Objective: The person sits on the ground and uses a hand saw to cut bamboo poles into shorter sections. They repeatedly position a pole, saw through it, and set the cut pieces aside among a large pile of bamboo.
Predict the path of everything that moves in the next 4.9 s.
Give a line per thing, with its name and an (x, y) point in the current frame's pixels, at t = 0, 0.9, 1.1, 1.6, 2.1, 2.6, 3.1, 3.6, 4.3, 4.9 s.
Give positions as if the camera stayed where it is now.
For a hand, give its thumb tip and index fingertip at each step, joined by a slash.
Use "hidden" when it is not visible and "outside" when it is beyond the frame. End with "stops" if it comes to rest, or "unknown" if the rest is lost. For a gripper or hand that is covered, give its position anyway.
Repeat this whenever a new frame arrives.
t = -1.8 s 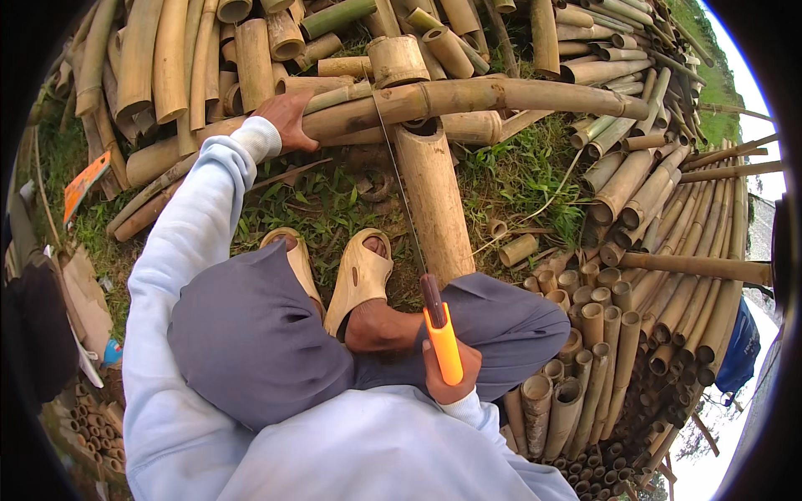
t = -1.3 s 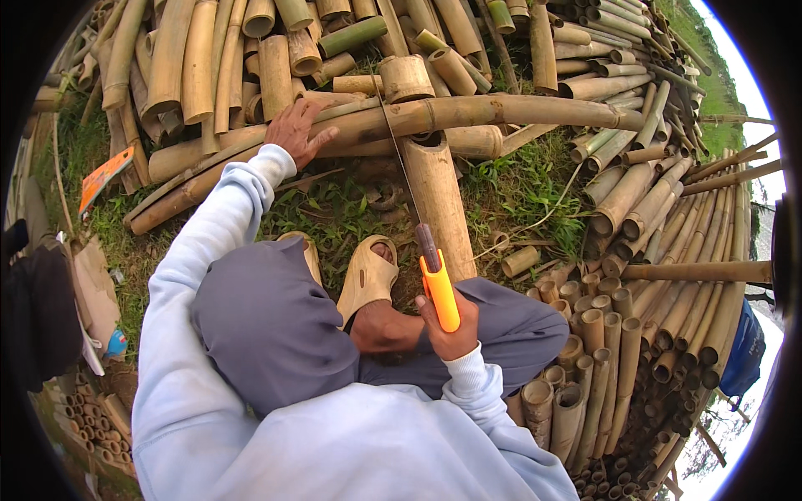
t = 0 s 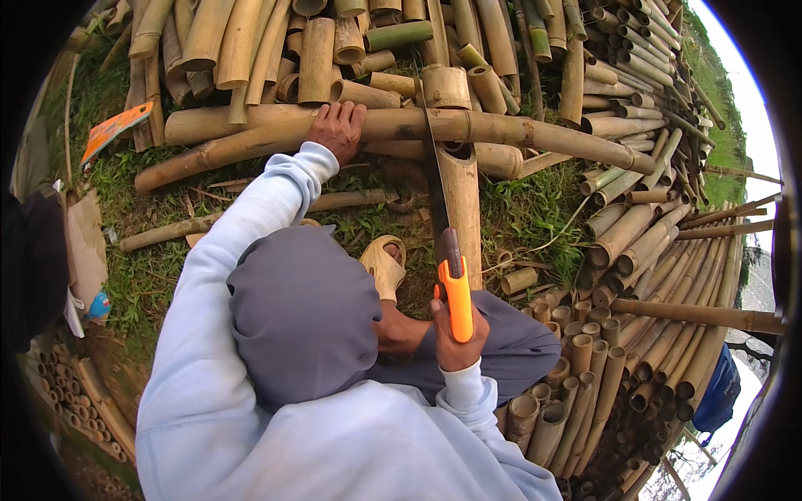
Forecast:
hand saw with orange handle: (446, 223) (429, 193) (429, 225) (437, 209) (440, 240) (432, 229) (433, 253) (432, 257) (428, 174) (523, 240)
tan bamboo pole: (420, 125) (439, 126) (437, 127) (435, 130) (437, 123) (441, 124) (443, 123) (452, 129) (536, 141) (536, 141)
short tan bamboo section: hidden hidden hidden hidden hidden hidden hidden hidden (282, 172) (280, 135)
left hand: (353, 127)/(354, 108) (347, 148)/(350, 117) (347, 150)/(345, 119) (357, 152)/(347, 120) (355, 149)/(347, 118) (354, 154)/(349, 122) (354, 144)/(350, 115) (356, 141)/(353, 109) (355, 171)/(358, 139) (345, 150)/(350, 105)
right hand: (436, 308)/(442, 298) (424, 271)/(429, 271) (425, 306)/(430, 302) (430, 293)/(436, 289) (438, 314)/(443, 308) (429, 308)/(435, 301) (427, 318)/(433, 307) (425, 313)/(429, 304) (424, 244)/(428, 249) (500, 247)/(505, 255)

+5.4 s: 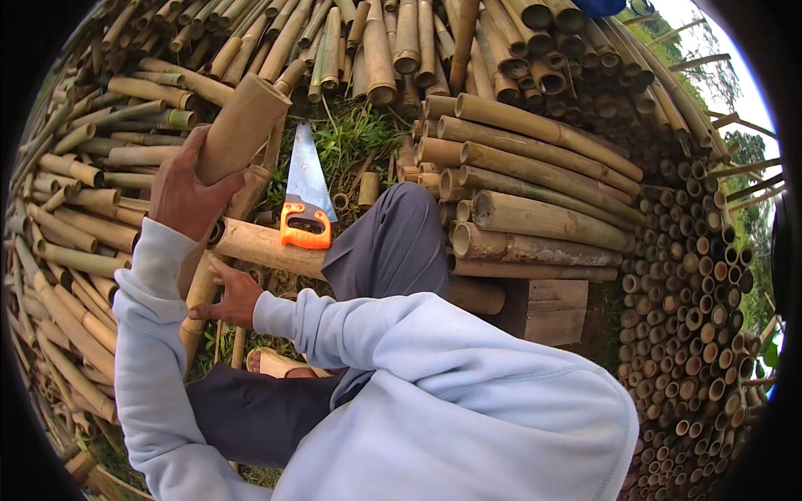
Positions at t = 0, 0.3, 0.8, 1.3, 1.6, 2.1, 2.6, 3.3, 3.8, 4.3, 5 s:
short tan bamboo section: (219, 169) (489, 120) (564, 148) (554, 158) stops
split bamboo measuring stick: (238, 344) (238, 344) (238, 344) (238, 344) (238, 344) (238, 344) (238, 344) (238, 344) (238, 344) (175, 158) (266, 165)
left hand: (242, 176)/(212, 130) (484, 149)/(468, 44) (171, 243)/(150, 197) (152, 253)/(144, 226) (160, 254)/(150, 242) (156, 274)/(153, 265) (141, 274)/(137, 261) (208, 351)/(203, 348) (247, 420)/(234, 413) (163, 278)/(142, 250) (203, 295)/(177, 261)
right hand: (197, 314)/(211, 258) (285, 204)/(304, 176) (613, 155)/(602, 161) (590, 161)/(592, 185) (583, 144)/(577, 157) (344, 193)/(333, 188) (326, 239)/(323, 230) (325, 243)/(324, 231) (327, 241)/(325, 232) (210, 315)/(202, 286) (258, 149)/(254, 142)

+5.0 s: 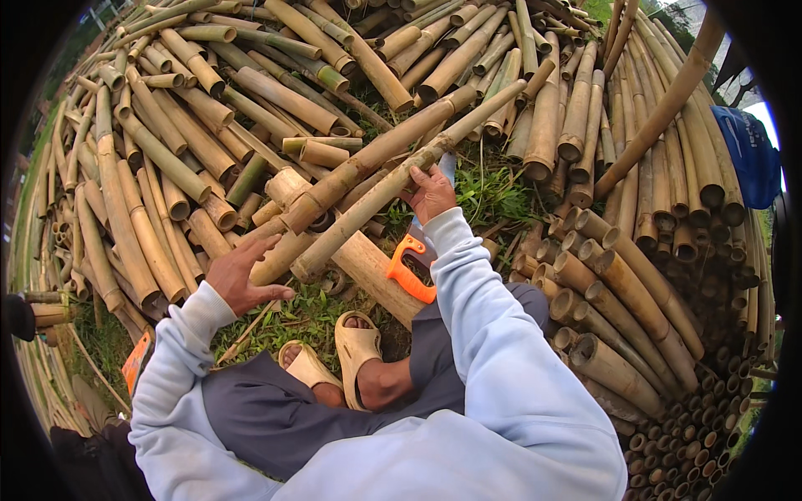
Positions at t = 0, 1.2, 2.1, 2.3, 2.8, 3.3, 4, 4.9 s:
tan bamboo pole: (376, 154) (376, 154) (383, 152) (378, 152) (367, 165) (319, 178) (287, 268) (275, 286)
split bamboo measuring stick: (401, 178) (345, 174) (362, 167) (357, 167) (359, 169) (315, 193) (283, 277) (320, 317)
left hand: (290, 291)/(274, 234) (275, 229)/(278, 231) (275, 243)/(272, 256) (275, 244)/(272, 256) (280, 242)/(274, 252) (189, 333)/(192, 331) (207, 395)/(210, 398) (256, 418)/(238, 419)
right hand: (410, 166)/(408, 155) (379, 145)/(379, 144) (365, 155)/(378, 168) (355, 154)/(386, 160) (378, 139)/(381, 151) (273, 221)/(286, 210) (255, 334)/(280, 321) (267, 284)/(263, 277)

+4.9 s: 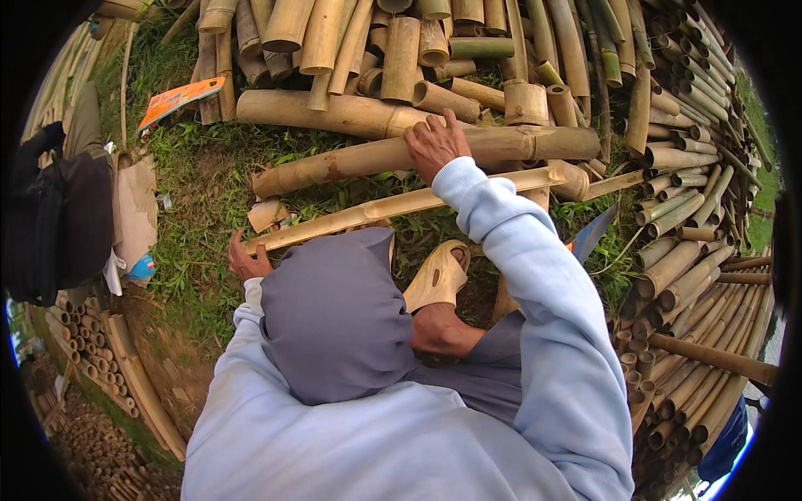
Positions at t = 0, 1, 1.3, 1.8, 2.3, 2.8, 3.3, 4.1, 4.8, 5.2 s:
hand saw with orange handle: (586, 240) (586, 240) (586, 240) (586, 240) (586, 240) (586, 240) (586, 240) (586, 240) (586, 240) (582, 258)
tan bamboo pole: (420, 153) (657, 440) (628, 475) (616, 447) (622, 455) stops
split bamboo measuring stick: (401, 204) (442, 149) (444, 149) (442, 147) (446, 162) (451, 174) (449, 184) (431, 141) stops
left hand: (257, 243)/(237, 231) (358, 219)/(365, 186) (357, 216)/(366, 183) (344, 217)/(353, 181) (333, 224)/(340, 187) (358, 234)/(366, 198) (378, 253)/(384, 217) (303, 160)/(312, 126) (481, 117)/(525, 117) (387, 109)/(446, 66)
right hand: (418, 145)/(419, 136) (637, 469)/(664, 463) (604, 500)/(628, 495) (598, 473)/(618, 469) (645, 444)/(640, 448) (679, 320)/(680, 310) (634, 217)/(637, 218) (629, 226)/(640, 218) (593, 240)/(592, 259) (528, 267)/(546, 260)

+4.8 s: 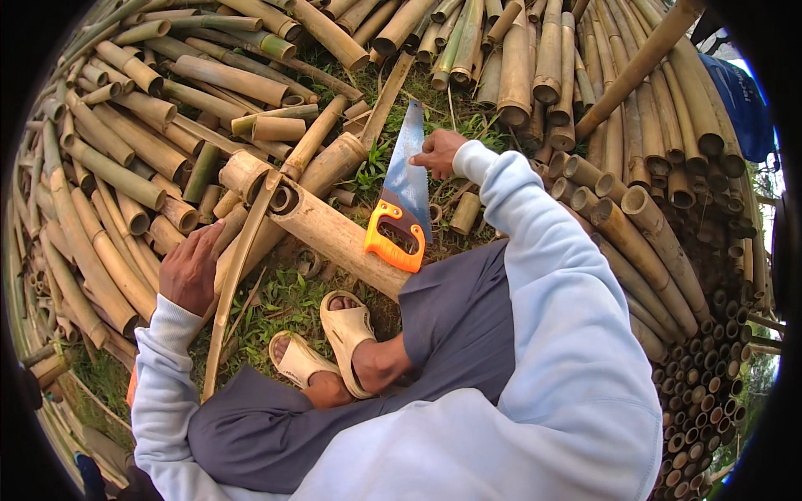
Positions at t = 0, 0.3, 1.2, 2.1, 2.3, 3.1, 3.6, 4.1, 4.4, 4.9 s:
hand saw with orange handle: (403, 194) (414, 185) (461, 192) (449, 184) stops
pale greenish bamboo piece: (469, 40) (469, 40) (469, 40) (469, 40) (477, 41) outside hidden hidden hidden hidden
thin green bamboo piece: (451, 48) (451, 48) (451, 48) (451, 48) (451, 48) (451, 48) (470, 46) (519, 37) outside (555, 9)
left hand: (208, 253)/(217, 219) (153, 345)/(133, 313) (310, 187)/(310, 165) (358, 223)/(364, 205) (359, 228)/(360, 207) (368, 227)/(360, 205) (371, 230)/(360, 203) stops
right hand: (409, 165)/(432, 172) (391, 247)/(402, 222) (455, 262)/(458, 240) (459, 78)/(492, 83) (454, 77)/(481, 91) (542, 9)/(575, 41) (451, 80)/(455, 90) (512, 82)/(499, 87) (541, 20)/(558, 25) (452, 88)/(459, 87)

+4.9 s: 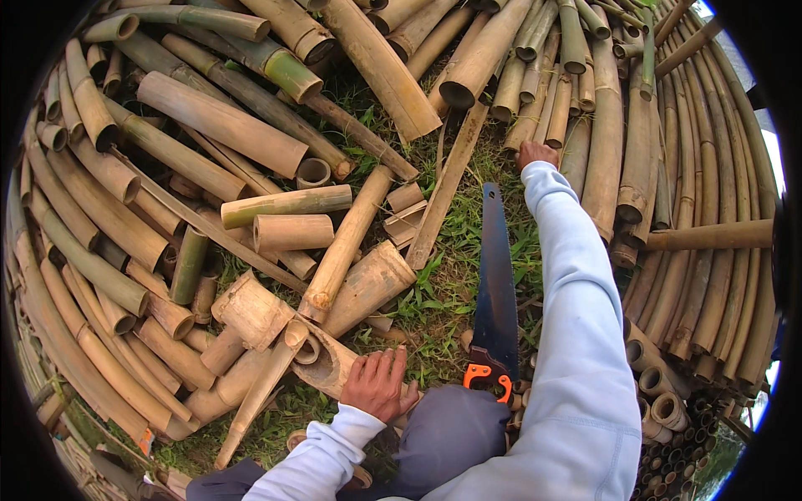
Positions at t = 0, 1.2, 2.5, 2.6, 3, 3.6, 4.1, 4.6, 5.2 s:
long tan bamboo pole: (531, 106) (576, 137) (273, 333) (269, 331) (283, 306) (265, 365) (215, 413) (179, 430) (290, 423)
left hand: (412, 381)/(400, 346) (411, 371)/(405, 344) (196, 486)/(174, 467) (198, 486)/(177, 468) (240, 448)/(210, 441) (244, 416)/(217, 403) (217, 449)/(187, 455) (204, 468)/(174, 480) (263, 458)/(240, 450)
right hand: (521, 153)/(528, 153) (548, 254)/(575, 256) (496, 308)/(501, 268) (491, 297)/(496, 257) (439, 251)/(383, 222) (413, 276)/(368, 261) (399, 499)/outside unknown

